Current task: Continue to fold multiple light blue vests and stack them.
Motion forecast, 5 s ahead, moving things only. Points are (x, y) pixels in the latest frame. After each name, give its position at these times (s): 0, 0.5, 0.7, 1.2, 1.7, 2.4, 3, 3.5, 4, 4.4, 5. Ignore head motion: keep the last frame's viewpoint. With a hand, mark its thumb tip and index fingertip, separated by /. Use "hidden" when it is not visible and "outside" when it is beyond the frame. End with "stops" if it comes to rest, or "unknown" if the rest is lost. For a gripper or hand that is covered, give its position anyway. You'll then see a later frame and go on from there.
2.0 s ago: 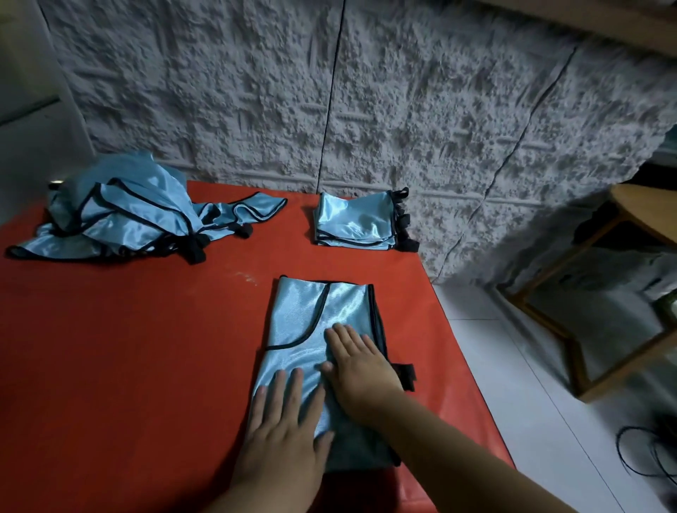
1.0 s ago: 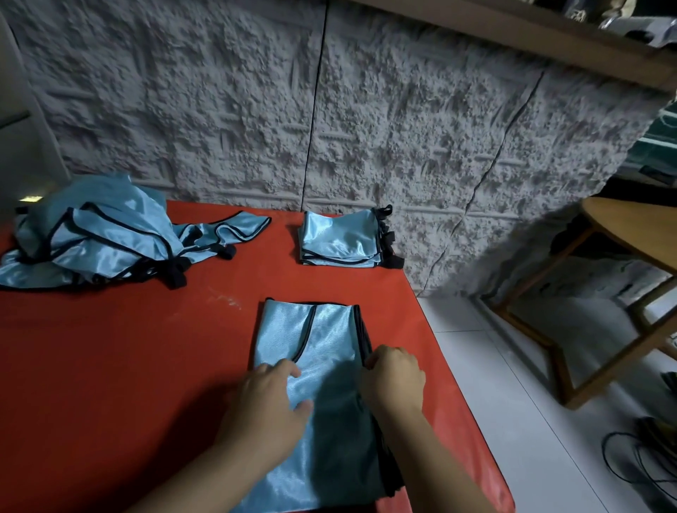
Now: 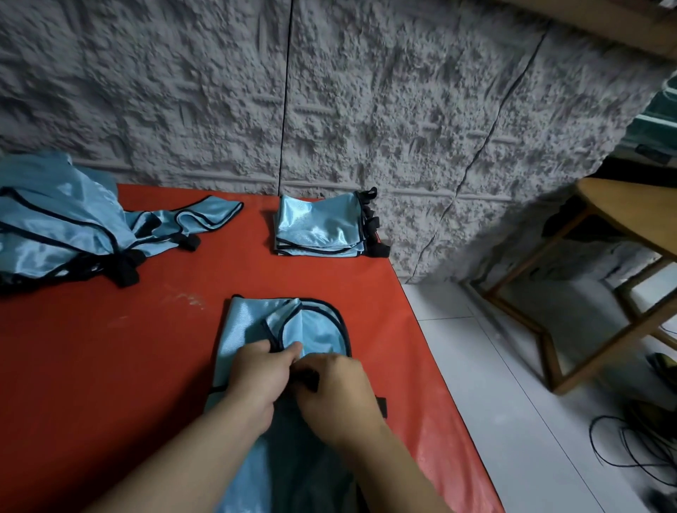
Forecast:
light blue satin vest with black trim: (286, 415) (293, 414) (295, 415) (295, 419) (295, 408) (288, 421) (288, 421) (288, 421) (288, 421) (220, 449) (181, 481)
left hand: (307, 342)/(300, 354) (286, 346)/(288, 350) (286, 343)/(288, 346) (306, 345)/(298, 345) (293, 342)/(292, 346) (303, 313)/(329, 322) (286, 428)/(272, 398) (218, 419)/(213, 386) (203, 449)/(178, 407) outside (155, 473)/(154, 485)
right hand: (306, 381)/(288, 375) (340, 370)/(361, 385) (355, 372)/(359, 371) (322, 378)/(301, 376) (353, 361)/(343, 360) (386, 327)/(376, 317) (295, 372)/(316, 336) (267, 356)/(289, 323) (341, 375)/(388, 370) (300, 469)/(342, 456) (314, 439)/(323, 442)

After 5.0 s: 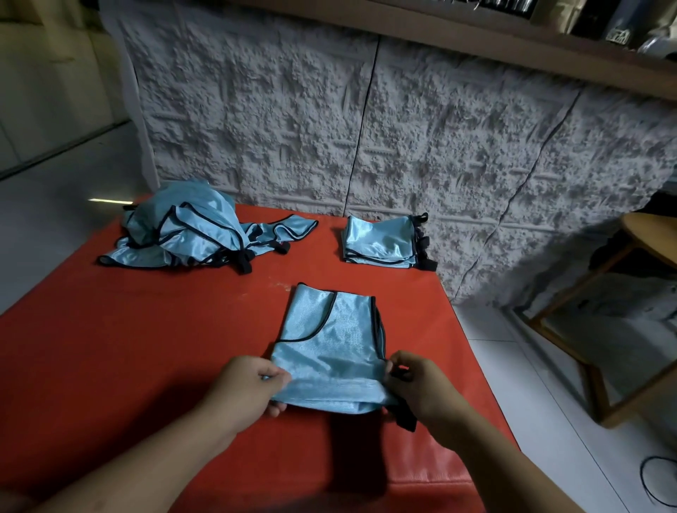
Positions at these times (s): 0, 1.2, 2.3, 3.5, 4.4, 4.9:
light blue satin vest with black trim: (331, 354) (314, 364) (317, 341) (329, 358) (345, 336) (372, 255)
left hand: (289, 378)/(288, 385) (277, 376)/(260, 376) (277, 315)/(288, 292) (296, 340)/(277, 329) (310, 334)/(317, 294) (341, 256)/(346, 233)
right hand: (384, 380)/(390, 381) (391, 390)/(376, 376) (362, 301)/(373, 301) (356, 366)/(381, 376) (386, 356)/(384, 337) (412, 268)/(400, 249)

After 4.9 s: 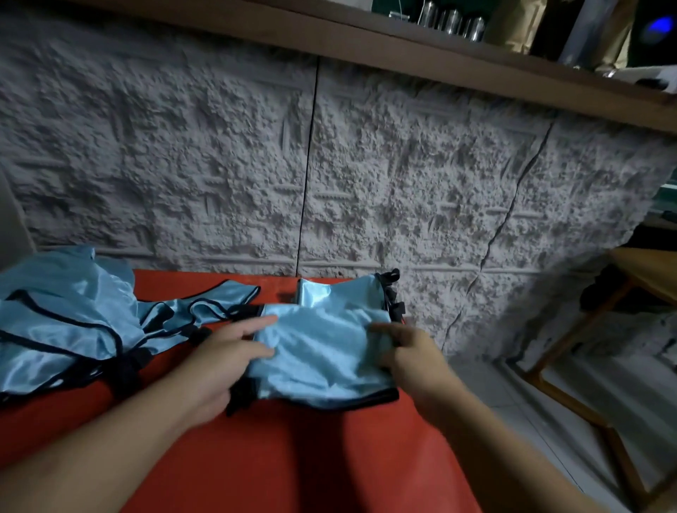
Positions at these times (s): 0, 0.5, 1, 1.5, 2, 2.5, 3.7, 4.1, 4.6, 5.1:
light blue satin vest with black trim: (320, 354) (340, 290) (341, 298) (351, 300) stops
light blue satin vest with black trim: (61, 312) (61, 312) (61, 312) (61, 312) (62, 316) (57, 357) (222, 476) (253, 477) (255, 498) (271, 487)
left hand: (273, 358)/(281, 319) (311, 297)/(311, 273) (296, 296)/(297, 289) (149, 457)/(154, 434) (34, 381)/(39, 371) (26, 372)/(56, 366) outside outside/(138, 487) outside/(161, 469) (77, 477)/(104, 460)
right hand: (385, 366)/(364, 336) (383, 293)/(378, 282) (390, 299)/(382, 302) (175, 406)/(183, 378) (111, 329)/(114, 336) (153, 443)/(135, 448) outside (363, 471)/(350, 445) outside (355, 472)/(370, 415)

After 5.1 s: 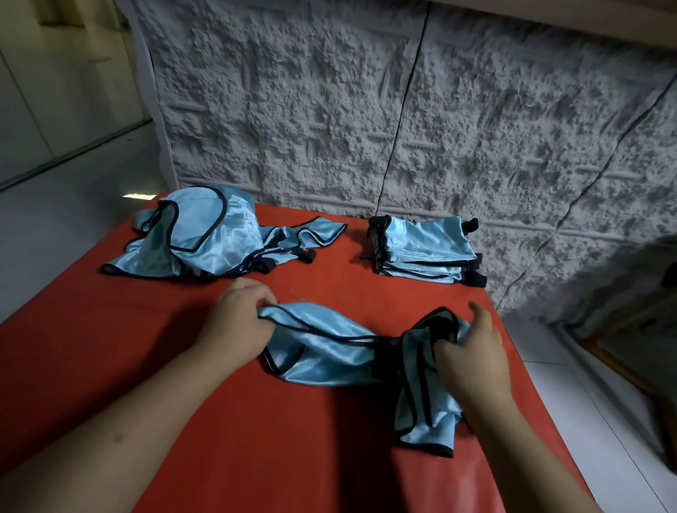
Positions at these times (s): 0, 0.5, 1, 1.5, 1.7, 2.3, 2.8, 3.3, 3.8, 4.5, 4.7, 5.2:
light blue satin vest with black trim: (370, 360) (361, 361) (375, 365) (381, 362) (377, 353) (377, 349) (349, 361) (396, 371) (392, 68) (360, 333) (342, 423) (329, 456)
left hand: (263, 322)/(279, 313) (332, 324)/(324, 316) (278, 344)/(265, 320) (247, 327)/(257, 311) (220, 305)/(241, 300) (227, 274)/(234, 273) outside unknown
right hand: (446, 345)/(457, 315) (363, 342)/(345, 327) (396, 301)/(393, 316) (438, 299)/(441, 295) (470, 281)/(465, 277) (500, 281)/(524, 272) outside unknown

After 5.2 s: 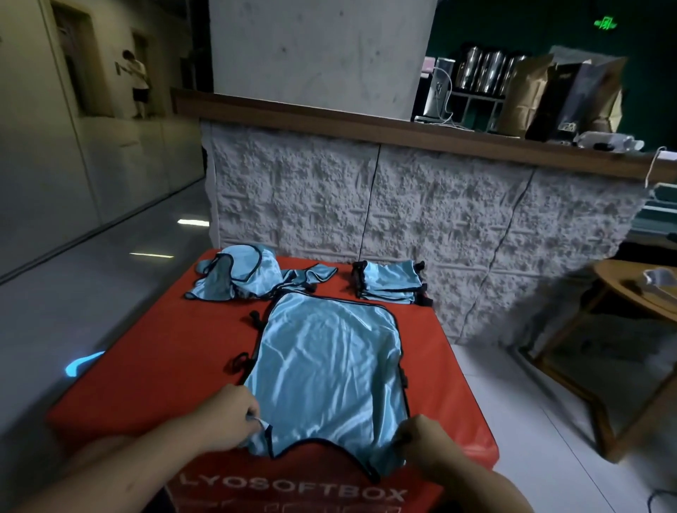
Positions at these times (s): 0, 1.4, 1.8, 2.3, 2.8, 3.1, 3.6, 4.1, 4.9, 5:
light blue satin vest with black trim: (328, 376) (332, 374) (332, 367) (332, 367) (332, 367) (334, 364) stops
left hand: (257, 424)/(239, 431) (289, 372)/(286, 375) (312, 322)/(314, 309) (307, 317)/(297, 302) stops
right hand: (405, 449)/(396, 453) (386, 368)/(386, 357) (359, 330)/(369, 318) (371, 321)/(381, 309) (386, 329)/(413, 326) (381, 323)/(400, 320) (381, 320)/(388, 327) (376, 311)/(384, 316) (377, 349)/(362, 339) (380, 350)/(368, 343)

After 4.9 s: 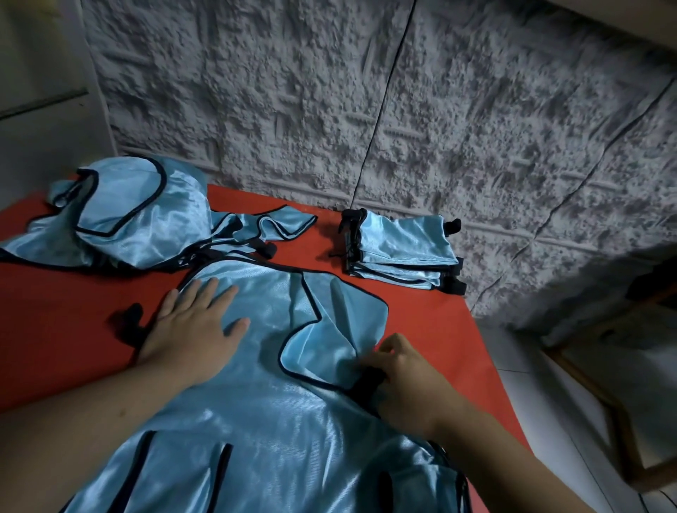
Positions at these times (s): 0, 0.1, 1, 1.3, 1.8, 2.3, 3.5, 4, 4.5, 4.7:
light blue satin vest with black trim: (294, 397) (295, 398) (304, 388) (303, 385) (300, 384) (302, 388) (292, 440) outside outside outside
left hand: (246, 313)/(232, 275) (246, 313)/(233, 275) (244, 313)/(231, 275) (244, 313)/(231, 275) (243, 315)/(231, 276) (244, 314)/(225, 276) (128, 485)/(105, 486) unknown
right hand: (379, 396)/(350, 369) (385, 396)/(361, 375) (450, 337)/(451, 337) (379, 308)/(382, 309) (390, 293)/(403, 300) (429, 272)/(433, 280) (475, 499)/(491, 506) unknown

